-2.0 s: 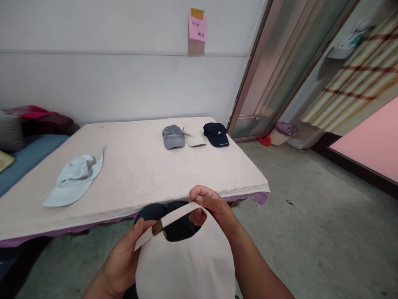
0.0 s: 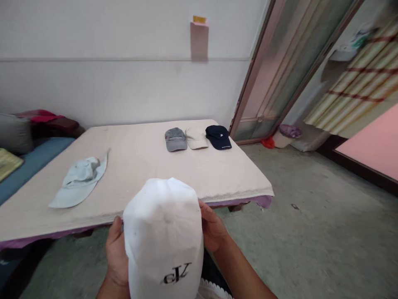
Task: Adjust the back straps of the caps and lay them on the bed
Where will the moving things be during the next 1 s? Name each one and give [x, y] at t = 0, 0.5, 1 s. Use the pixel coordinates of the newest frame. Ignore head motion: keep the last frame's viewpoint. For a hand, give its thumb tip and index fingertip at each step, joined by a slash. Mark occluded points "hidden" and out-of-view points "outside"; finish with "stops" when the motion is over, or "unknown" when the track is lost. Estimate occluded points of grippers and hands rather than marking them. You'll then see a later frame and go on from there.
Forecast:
white CK logo cap: [164, 239] [171, 232] [173, 225]
right hand: [194, 209]/[189, 203] [200, 197]/[195, 195] [204, 211]/[197, 203]

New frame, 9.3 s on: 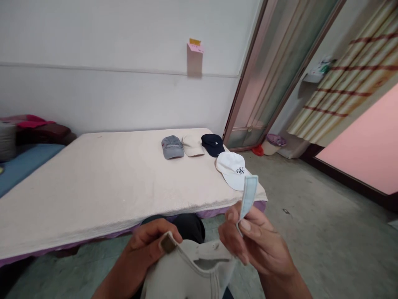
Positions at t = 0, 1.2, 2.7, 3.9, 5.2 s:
light blue baseball cap: [187, 272] [185, 281] [186, 283] stops
left hand: [172, 237]/[174, 241] [184, 238]/[181, 252] [188, 239]/[182, 254] [189, 240]/[182, 257] [189, 237]/[186, 250]
right hand: [239, 218]/[231, 222] [200, 231]/[202, 241] [197, 239]/[200, 247] [197, 244]/[200, 252] [191, 235]/[197, 243]

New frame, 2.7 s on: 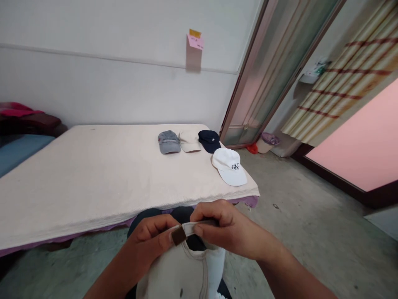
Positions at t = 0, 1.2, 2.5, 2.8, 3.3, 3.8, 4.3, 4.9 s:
left hand: [184, 229]/[178, 244] [186, 230]/[178, 246] [185, 227]/[182, 240] [184, 229]/[179, 240] [182, 227]/[177, 239] [180, 230]/[182, 234] [184, 231]/[184, 237] [184, 232]/[179, 242]

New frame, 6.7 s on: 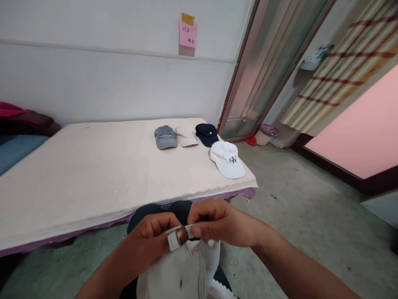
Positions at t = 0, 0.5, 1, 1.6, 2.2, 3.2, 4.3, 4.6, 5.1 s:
light blue baseball cap: [179, 268] [177, 266] [179, 268] [185, 274] [182, 269] [178, 270] stops
left hand: [189, 230]/[179, 241] [182, 225]/[174, 234] [188, 232]/[178, 236] [192, 248]/[188, 241] [181, 221]/[179, 234] [170, 227]/[176, 233] [170, 229]/[164, 235] [177, 222]/[163, 235] [182, 228]/[165, 237]
right hand: [189, 232]/[193, 235] [189, 228]/[192, 233] [188, 232]/[192, 237] [185, 245]/[194, 238] [192, 248]/[181, 221] [185, 246]/[177, 228] [183, 244]/[179, 230] [183, 249]/[178, 236] [181, 251]/[178, 236]

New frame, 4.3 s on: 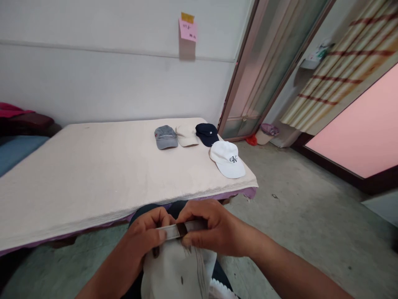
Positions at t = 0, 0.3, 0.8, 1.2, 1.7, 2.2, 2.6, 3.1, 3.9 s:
light blue baseball cap: [177, 269] [177, 271] [177, 271] [177, 272] [177, 273] [178, 259] [178, 229] [197, 185] [193, 169]
left hand: [170, 229]/[163, 236] [176, 222]/[163, 235] [181, 228]/[165, 237] [180, 232]/[165, 239] [178, 237]/[167, 235] [167, 225]/[166, 231] [156, 193]/[160, 197] [178, 170]/[184, 169] [183, 176]/[179, 173]
right hand: [183, 244]/[179, 230] [182, 249]/[178, 236] [181, 251]/[178, 236] [181, 255]/[177, 238] [181, 256]/[175, 239] [184, 239]/[177, 226] [205, 204]/[204, 208] [211, 152]/[211, 157] [206, 175]/[207, 170]

